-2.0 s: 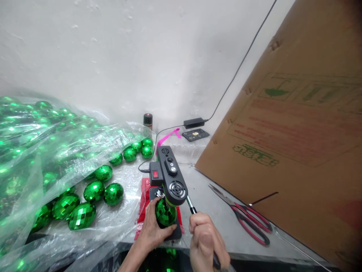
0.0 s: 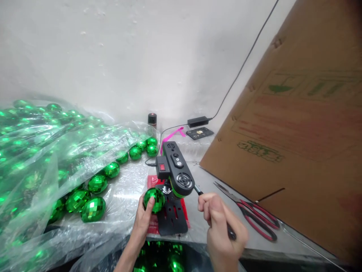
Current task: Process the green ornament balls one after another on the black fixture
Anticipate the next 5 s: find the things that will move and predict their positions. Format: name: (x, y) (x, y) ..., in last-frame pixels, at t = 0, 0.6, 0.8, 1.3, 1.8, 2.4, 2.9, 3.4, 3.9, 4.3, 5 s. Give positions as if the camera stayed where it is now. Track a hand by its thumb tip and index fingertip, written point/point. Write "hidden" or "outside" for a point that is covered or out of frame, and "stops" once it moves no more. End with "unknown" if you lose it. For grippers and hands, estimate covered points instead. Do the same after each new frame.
green faceted ornament ball: (154, 200) (172, 208) stops
black-handled press lever: (216, 215) (217, 217) (218, 218) (217, 217) (216, 221) (213, 223) (212, 223) stops
left hand: (150, 195)/(149, 191) (174, 218)/(166, 195) (174, 217)/(167, 195) (177, 217)/(166, 196) (177, 220)/(166, 197) stops
right hand: (212, 197)/(207, 227) (212, 201)/(205, 225) (212, 202)/(205, 224) (211, 203)/(203, 225) (213, 208)/(206, 233) (214, 214)/(204, 237) (215, 216)/(203, 238) (214, 216)/(202, 237) stops

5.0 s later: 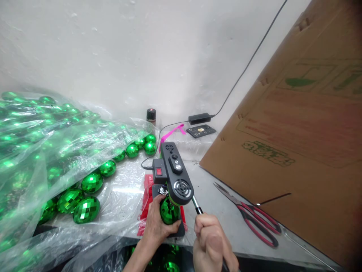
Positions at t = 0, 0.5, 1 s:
black-handled press lever: (212, 237) (203, 240) (215, 235)
right hand: (212, 229)/(200, 250) (205, 233)/(192, 251) (211, 221)/(201, 247)

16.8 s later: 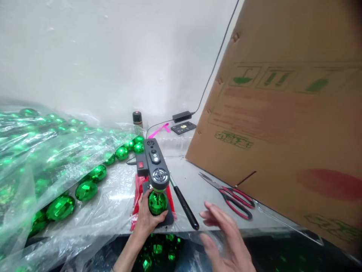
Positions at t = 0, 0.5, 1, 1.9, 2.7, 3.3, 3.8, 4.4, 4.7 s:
green faceted ornament ball: (158, 202) (162, 204) (164, 205) (163, 205) (162, 204) (162, 203) (161, 236) hidden hidden
green faceted ornament ball: (87, 190) (87, 190) (87, 190) (87, 190) (87, 190) (87, 190) (87, 190) (84, 197) (132, 193)
black-handled press lever: (184, 205) (187, 209) (190, 213) (188, 214) (187, 212) (183, 215) (185, 208) (185, 209) (186, 201)
left hand: (163, 209)/(151, 190) (166, 213)/(156, 192) (166, 214)/(157, 192) (165, 214)/(157, 192) (165, 212)/(156, 192) (165, 212)/(156, 191) (153, 236)/(149, 223) (103, 183)/(94, 179) (128, 190)/(131, 189)
right hand: (200, 231)/(201, 209) (178, 201)/(173, 214) (185, 204)/(179, 221) (185, 204)/(178, 221) (184, 205)/(177, 222) (181, 208)/(174, 221) (180, 196)/(177, 215) (178, 199)/(176, 218) (179, 186)/(176, 210)

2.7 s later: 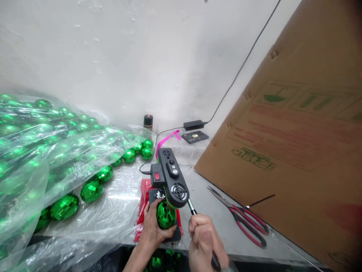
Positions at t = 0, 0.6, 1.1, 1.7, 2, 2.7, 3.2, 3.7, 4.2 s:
green faceted ornament ball: (166, 215) (166, 214) (164, 250) hidden hidden hidden hidden hidden hidden
green faceted ornament ball: (91, 191) (91, 191) (91, 191) (89, 198) (139, 201) (165, 215) stops
black-handled press lever: (204, 235) (198, 237) (205, 231) (203, 232) (210, 227) (209, 232) (204, 235) stops
left hand: (169, 224)/(161, 200) (169, 223)/(161, 200) (155, 249)/(153, 235) (109, 185)/(99, 179) (135, 197)/(136, 195) (169, 222)/(157, 201) stops
right hand: (202, 227)/(193, 245) (197, 230)/(188, 242) (200, 218)/(195, 238) (197, 220)/(193, 241) (203, 208)/(198, 235) (203, 215)/(196, 235) (201, 228)/(190, 243) (203, 226)/(192, 244) (206, 226)/(193, 246)

